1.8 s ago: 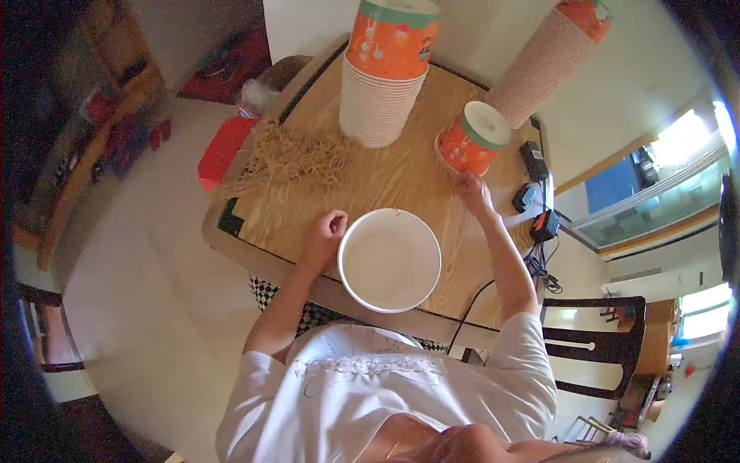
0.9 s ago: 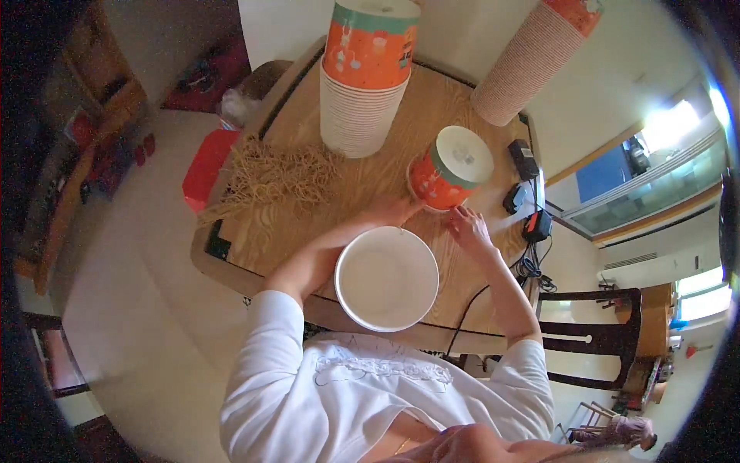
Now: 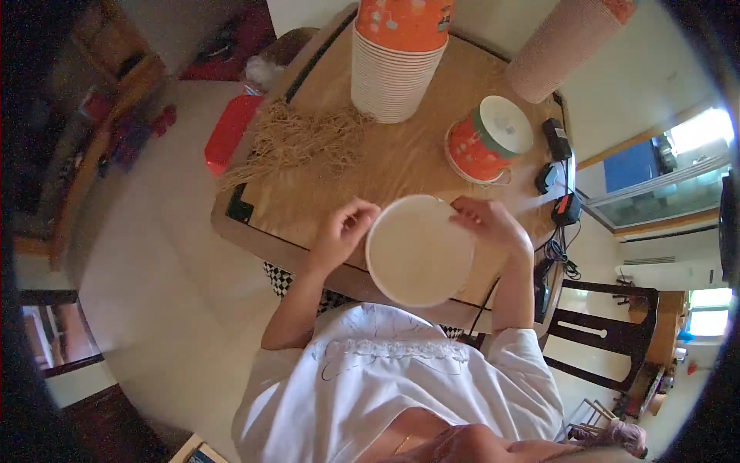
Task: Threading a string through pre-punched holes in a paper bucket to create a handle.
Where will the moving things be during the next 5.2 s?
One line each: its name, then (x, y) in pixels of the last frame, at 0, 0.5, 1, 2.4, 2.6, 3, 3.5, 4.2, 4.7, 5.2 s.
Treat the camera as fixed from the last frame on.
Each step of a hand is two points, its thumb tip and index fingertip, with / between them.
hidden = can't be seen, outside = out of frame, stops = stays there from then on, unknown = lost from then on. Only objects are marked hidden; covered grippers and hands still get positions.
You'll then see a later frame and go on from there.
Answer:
orange paper bucket with white interior: (420, 251) (406, 304) (415, 303) (421, 291) (420, 290) (418, 290) (411, 296) (407, 298) (403, 295) (404, 289)
piece of tan twine: (372, 212) (323, 279) (336, 277) (417, 225) (417, 222) (418, 225) (408, 243) (401, 238) (390, 232) (394, 228)
left hand: (373, 215)/(374, 214) (396, 289)/(394, 275) (406, 299)/(403, 292) (419, 230)/(417, 230) (414, 228)/(413, 227) (412, 226)/(410, 228) (401, 251)/(396, 242) (386, 252)/(382, 248) (383, 224)/(376, 223) (379, 238)/(391, 231)
right hand: (454, 220)/(456, 213) (433, 294)/(432, 277) (428, 283)/(416, 261) (430, 230)/(425, 223) (431, 224)/(431, 219) (429, 225)/(431, 217) (427, 251)/(425, 237) (418, 227)/(426, 219) (409, 231)/(413, 224) (404, 226)/(406, 220)

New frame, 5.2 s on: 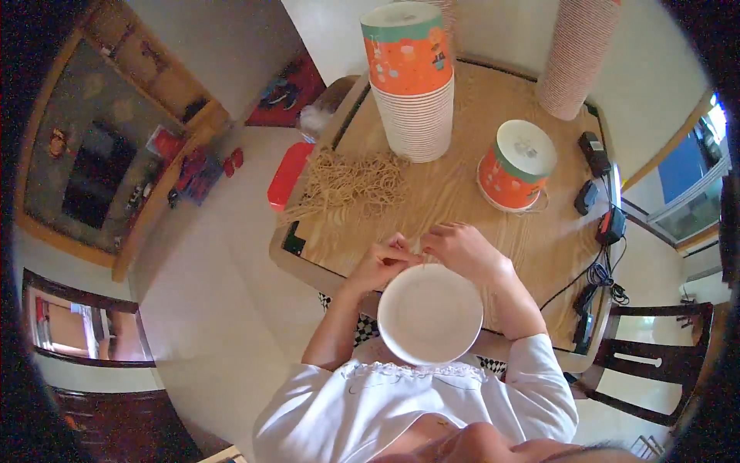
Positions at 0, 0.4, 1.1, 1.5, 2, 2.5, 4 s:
left hand: (410, 267)/(419, 260) (423, 263)/(423, 259) (424, 271)/(423, 267) (425, 259)/(425, 257) (429, 254)/(431, 255) stops
right hand: (431, 254)/(433, 249) (433, 258)/(431, 250) (441, 265)/(439, 254) (434, 261)/(438, 253) stops

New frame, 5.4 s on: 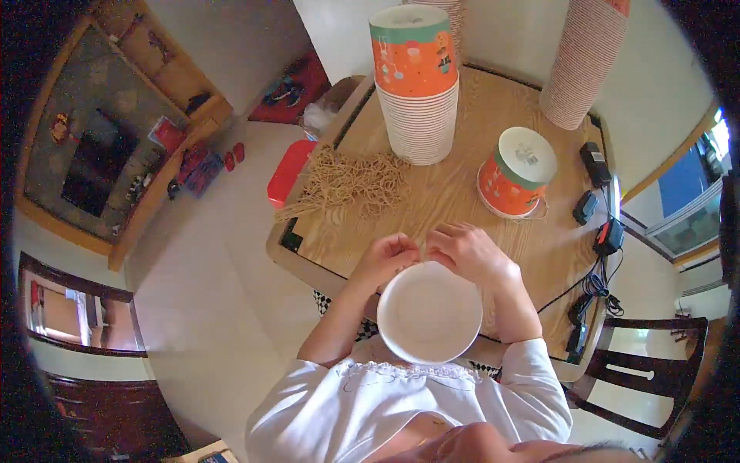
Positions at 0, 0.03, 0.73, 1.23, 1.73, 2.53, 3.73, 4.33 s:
left hand: (415, 254)/(415, 250) (415, 254)/(415, 250) (396, 239)/(396, 238) (415, 262)/(416, 247) (407, 250)/(408, 247) (417, 250)/(414, 246) (413, 244)/(413, 241) (410, 244)/(410, 239)
right hand: (431, 257)/(437, 249) (430, 257)/(437, 249) (419, 259)/(419, 254) (426, 260)/(427, 255) (428, 257)/(426, 252) (428, 248)/(427, 242) stops

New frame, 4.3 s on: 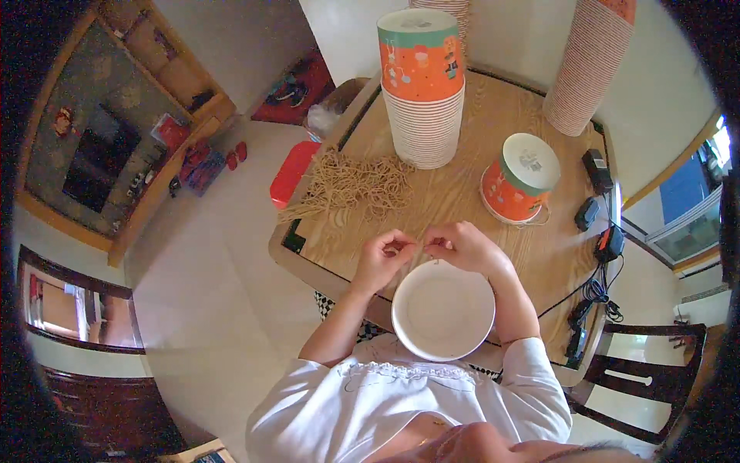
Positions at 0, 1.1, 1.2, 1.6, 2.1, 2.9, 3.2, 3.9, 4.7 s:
orange paper bucket with white interior: (444, 310) (443, 310) (444, 310) (443, 309) (442, 304) (447, 305) (435, 311) (412, 329) (413, 333)
piece of tan twine: (421, 245) (418, 245) (419, 245) (420, 245) (422, 242) (421, 242) (419, 248) (411, 257) (412, 259)
right hand: (430, 251)/(429, 244) (430, 250)/(429, 244) (430, 252)/(429, 244) (432, 251)/(430, 244) (437, 245)/(434, 237) (425, 242)/(421, 238) (421, 249)/(417, 243) (422, 283)/(422, 278) (427, 288)/(425, 285)

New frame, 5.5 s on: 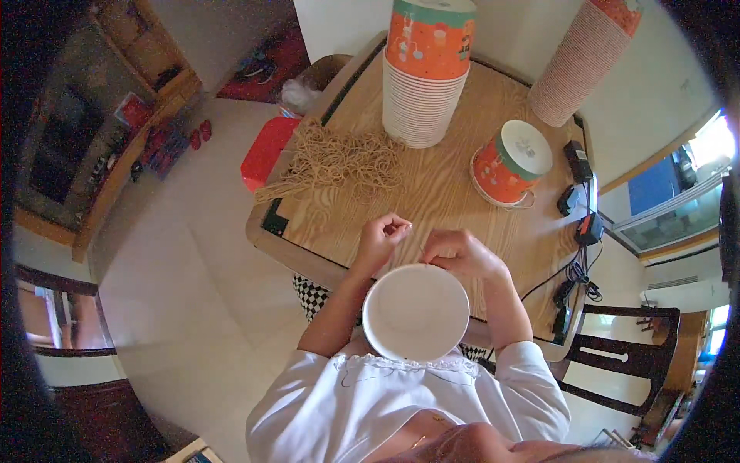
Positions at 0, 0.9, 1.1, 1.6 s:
orange paper bucket with white interior: (416, 313) (418, 313) (422, 298) (426, 265)
piece of tan twine: (409, 238) (409, 238) (403, 234) (386, 226)
left hand: (406, 227)/(408, 227) (406, 228)/(407, 226) (401, 226)/(401, 225) (388, 222)/(389, 223)
right hand: (430, 265)/(427, 263) (432, 265)/(430, 263) (441, 250)/(440, 247) (465, 231)/(464, 226)

